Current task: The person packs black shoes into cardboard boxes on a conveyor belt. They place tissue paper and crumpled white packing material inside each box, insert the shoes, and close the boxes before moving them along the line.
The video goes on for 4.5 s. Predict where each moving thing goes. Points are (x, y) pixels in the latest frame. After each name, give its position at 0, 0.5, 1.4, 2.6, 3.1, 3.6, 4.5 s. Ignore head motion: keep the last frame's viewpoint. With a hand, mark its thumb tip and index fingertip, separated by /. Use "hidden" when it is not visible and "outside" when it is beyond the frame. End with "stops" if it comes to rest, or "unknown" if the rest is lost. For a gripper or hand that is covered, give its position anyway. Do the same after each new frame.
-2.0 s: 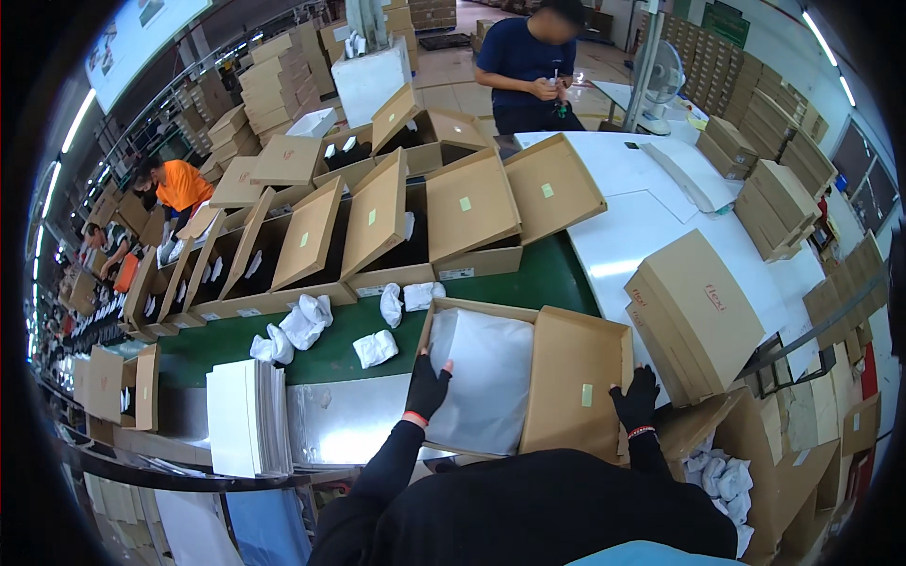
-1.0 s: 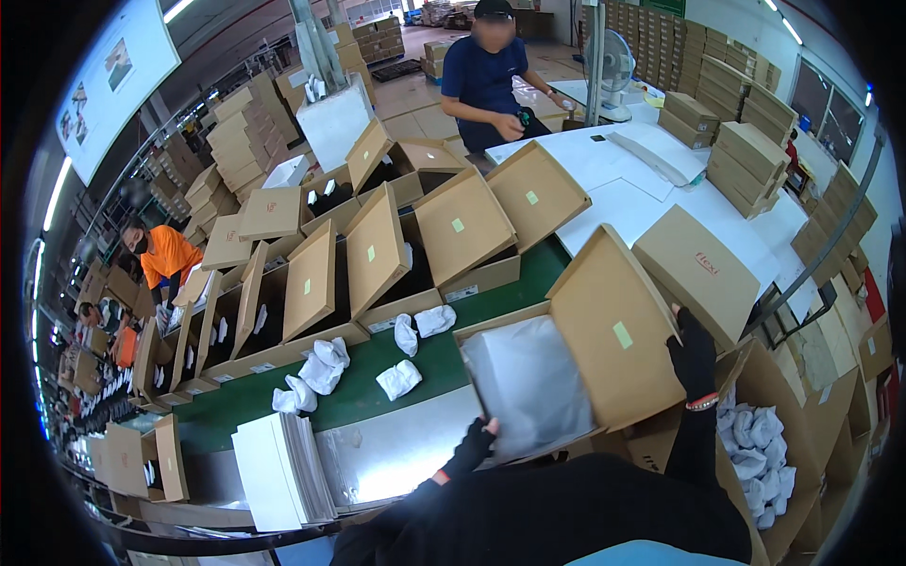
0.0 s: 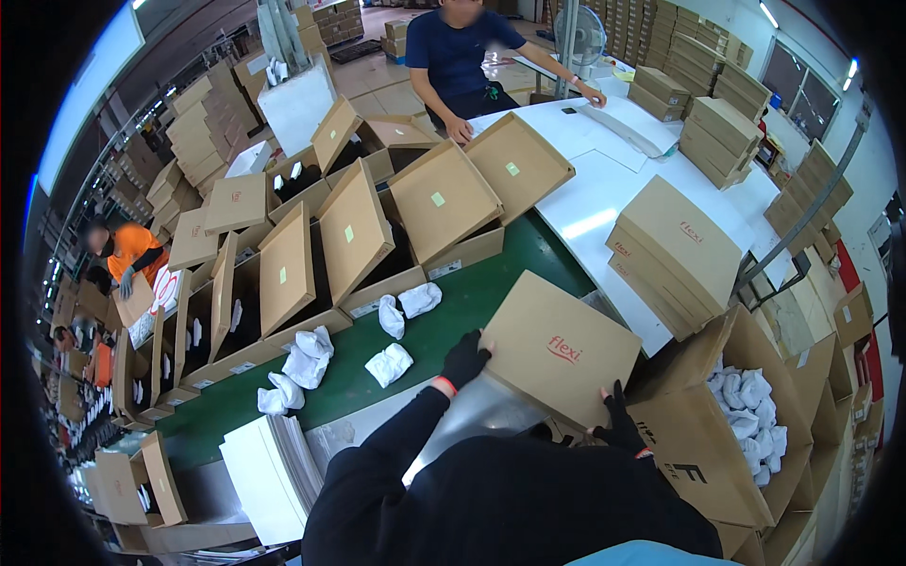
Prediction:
brown Flexi cardboard shoe box: (558, 351) (560, 366) (557, 371) (513, 360) (511, 359) (652, 269) (710, 224)
left hand: (491, 349)/(478, 330) (492, 401)/(480, 375) (490, 403)/(479, 380) (438, 404)/(453, 400) (434, 407)/(449, 404) (523, 311)/(523, 291) (623, 202)/(620, 199)
right hand: (589, 432)/(605, 388) (610, 408)/(638, 387) (612, 411)/(604, 405) (592, 399)/(608, 366) (586, 404)/(606, 368) (718, 330)/(706, 313) (736, 322)/(737, 308)

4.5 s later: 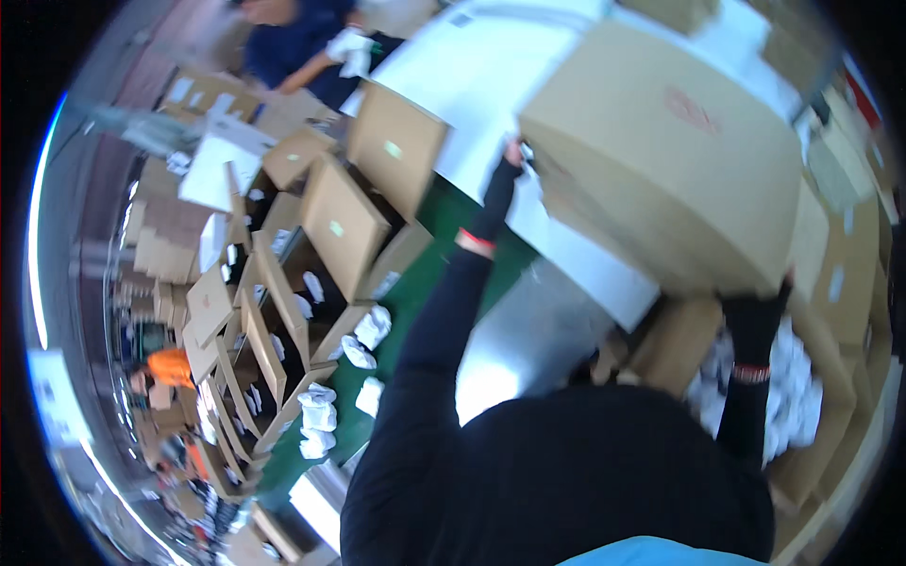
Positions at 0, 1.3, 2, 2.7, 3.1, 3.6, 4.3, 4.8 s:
brown cardboard shoe box with green sticker: (389, 212) (389, 212) (389, 212) (389, 212) (389, 212) (389, 212) (390, 228) (427, 297)
squarish crumpled white paper wad: (371, 396) (371, 396) (356, 430) (324, 455) (330, 450) (335, 460) (317, 442) (317, 442)
crumpled white paper wad: (374, 327) (384, 316) (330, 395) hidden hidden hidden hidden hidden
left hand: (513, 154)/(521, 138) (416, 323)/(406, 308) (371, 406)/(359, 394) (356, 431)/(344, 424) (405, 393)/(382, 372) (337, 428)/(331, 427) (361, 336)/(348, 321) (405, 372)/(387, 356)
right hand: (741, 283)/(743, 251) (597, 318)/(577, 322) (317, 412)/(292, 393) (480, 397)/(484, 367) (445, 409)/(444, 382) (427, 350)/(423, 332) (407, 237)/(399, 219) (467, 364)/(471, 360)

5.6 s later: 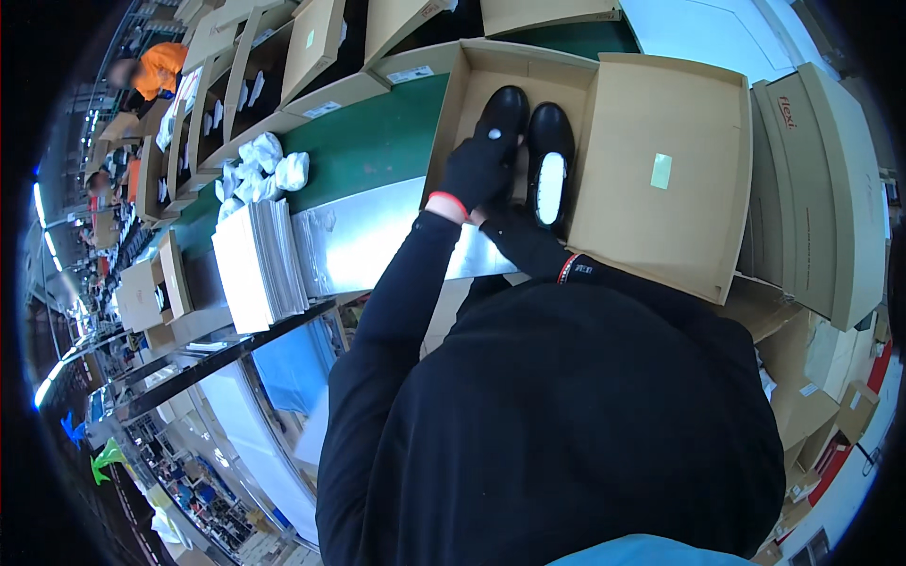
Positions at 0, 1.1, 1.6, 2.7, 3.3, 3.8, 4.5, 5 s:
brown cardboard shoe box with green sticker: (559, 153) (502, 186) (464, 194) (495, 199) (517, 191) stops
black ankle boot (left foot): (495, 139) (301, 235) (320, 231) stops
black ankle boot (right foot): (549, 163) (337, 233) stops
translucent white tissue paper sheet: (258, 446) (258, 446) (258, 446) (257, 445) (292, 414) (420, 263) (523, 205) (541, 178)
left hand: (522, 173)/(515, 138) (320, 255)/(299, 233) (265, 369)/(280, 370) (232, 435)/(227, 431) (308, 422)/(324, 412) (280, 311)/(232, 294) (346, 148)/(329, 114) (393, 171)/(366, 144)
right hand: (484, 237)/(483, 212) (477, 273)/(473, 257) (437, 233)/(444, 211) (461, 240)/(464, 226) (353, 325)/(358, 331) (618, 213)/(606, 186) (800, 193)/(819, 178) (805, 208)/(829, 189)

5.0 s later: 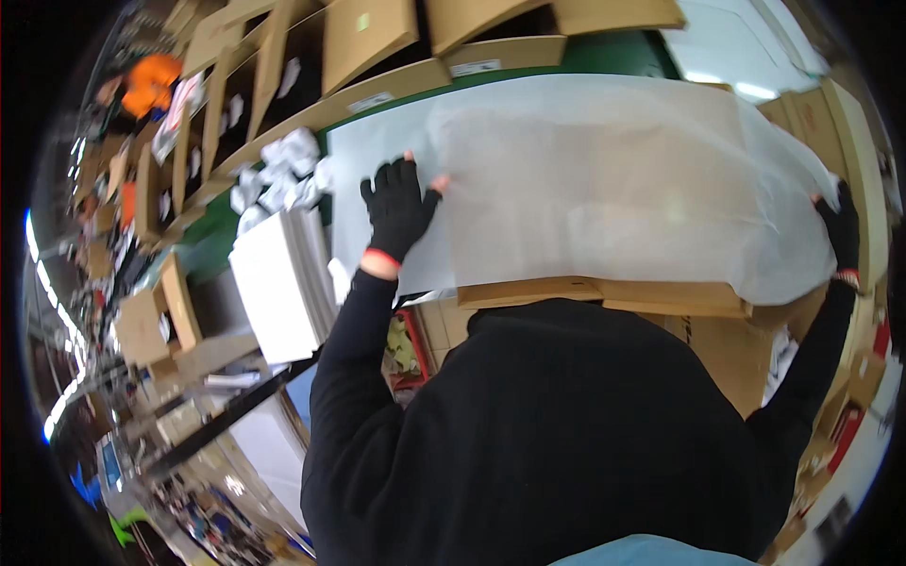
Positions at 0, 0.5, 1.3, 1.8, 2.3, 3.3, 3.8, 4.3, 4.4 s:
black ankle boot (left foot): (348, 255) (348, 255) (348, 255) (348, 255) (348, 255) (348, 255) (345, 259) (369, 249) (427, 251)
translucent white tissue paper sheet: (587, 184) (656, 210) (577, 193) (581, 197) (585, 198) (602, 203) (600, 197) (624, 227) (624, 227)
left hand: (435, 185)/(401, 156) (459, 209)/(437, 178) (451, 247)/(442, 216) (446, 249)/(435, 213) (487, 239)/(472, 193) (468, 274)/(445, 222) (350, 288)/(337, 288) (274, 211)/(296, 195) (363, 177)/(389, 174)

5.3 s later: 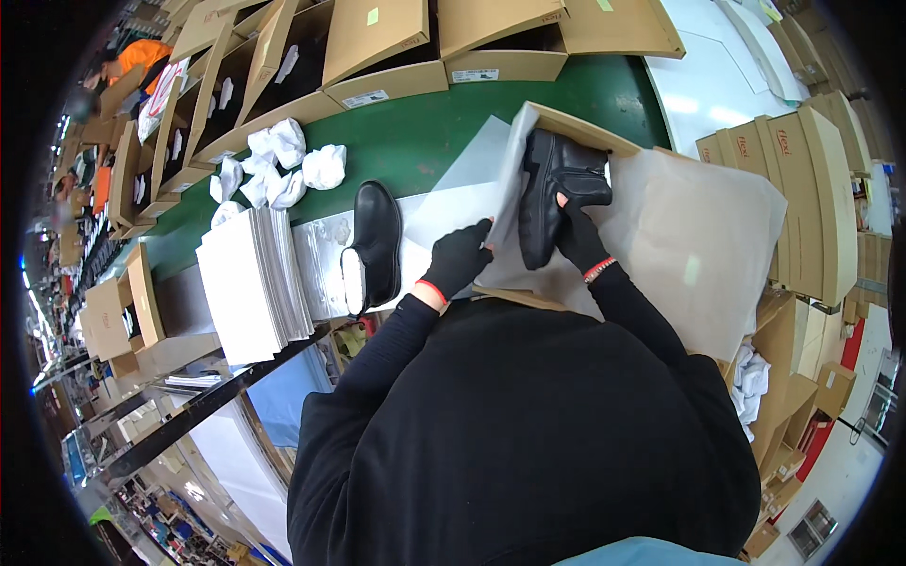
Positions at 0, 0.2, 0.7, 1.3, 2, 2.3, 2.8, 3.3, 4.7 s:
brown cardboard shoe box with green sticker: (587, 219) (584, 219) (603, 225) (600, 221) (587, 224) (586, 225) (588, 220) (585, 221) (567, 213)
squarish crumpled white paper wad: (324, 166) (324, 166) (324, 166) (324, 166) (324, 166) (324, 166) (324, 166) (336, 162) (649, 328)
left hand: (493, 250)/(488, 219) (495, 255)/(490, 222) (381, 258)/(339, 153) (334, 361)/(243, 257) (346, 222)/(322, 171) (389, 221)/(351, 142) (306, 213)/(231, 132) (338, 171)/(307, 146) (635, 369)/(651, 304)
right hand: (561, 197)/(550, 193) (549, 192)/(531, 190) (556, 223)/(555, 220) (502, 224)/(502, 226) (466, 224)/(470, 222) (467, 226)/(470, 225) (473, 223)/(474, 224) (466, 226)/(470, 225) (627, 369)/(645, 220)

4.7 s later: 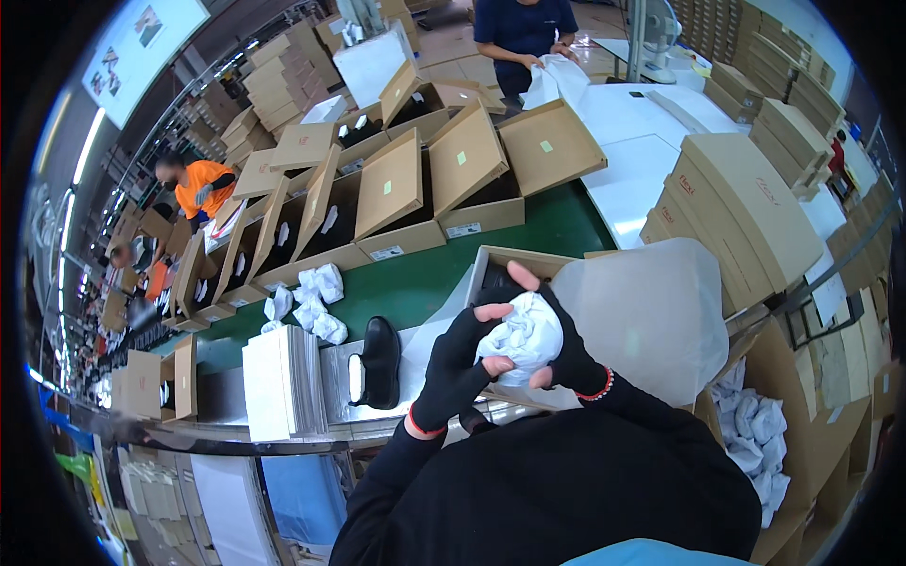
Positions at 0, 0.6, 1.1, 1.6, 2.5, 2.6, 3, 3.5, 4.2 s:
black ankle boot (left foot): (498, 279) (498, 279) (498, 279) (498, 279) (492, 303) (494, 303) (475, 301) (475, 301) hidden
translucent white tissue paper sheet: (616, 323) (616, 323) (616, 323) (616, 323) (616, 323) (616, 323) (589, 333) (591, 323) (575, 322)
squarish crumpled white paper wad: (521, 337) (529, 318) (507, 265) (496, 351) (480, 367) (479, 369) (474, 373) hidden hidden
left hand: (510, 362)/(509, 315) (524, 349)/(507, 314) (529, 310)/(457, 251) (490, 366)/(500, 336) (486, 364)/(487, 360) (488, 358)/(487, 351) (413, 369)/(439, 386) (502, 374)/(497, 357) (502, 390)/(496, 371)
right hand: (511, 368)/(511, 275) (511, 342)/(529, 307) (578, 286)/(575, 268) (518, 336)/(508, 294) (527, 312)/(504, 283) (528, 312)/(510, 279) (506, 304)/(504, 273) (457, 345)/(443, 314) (556, 354)/(550, 322)

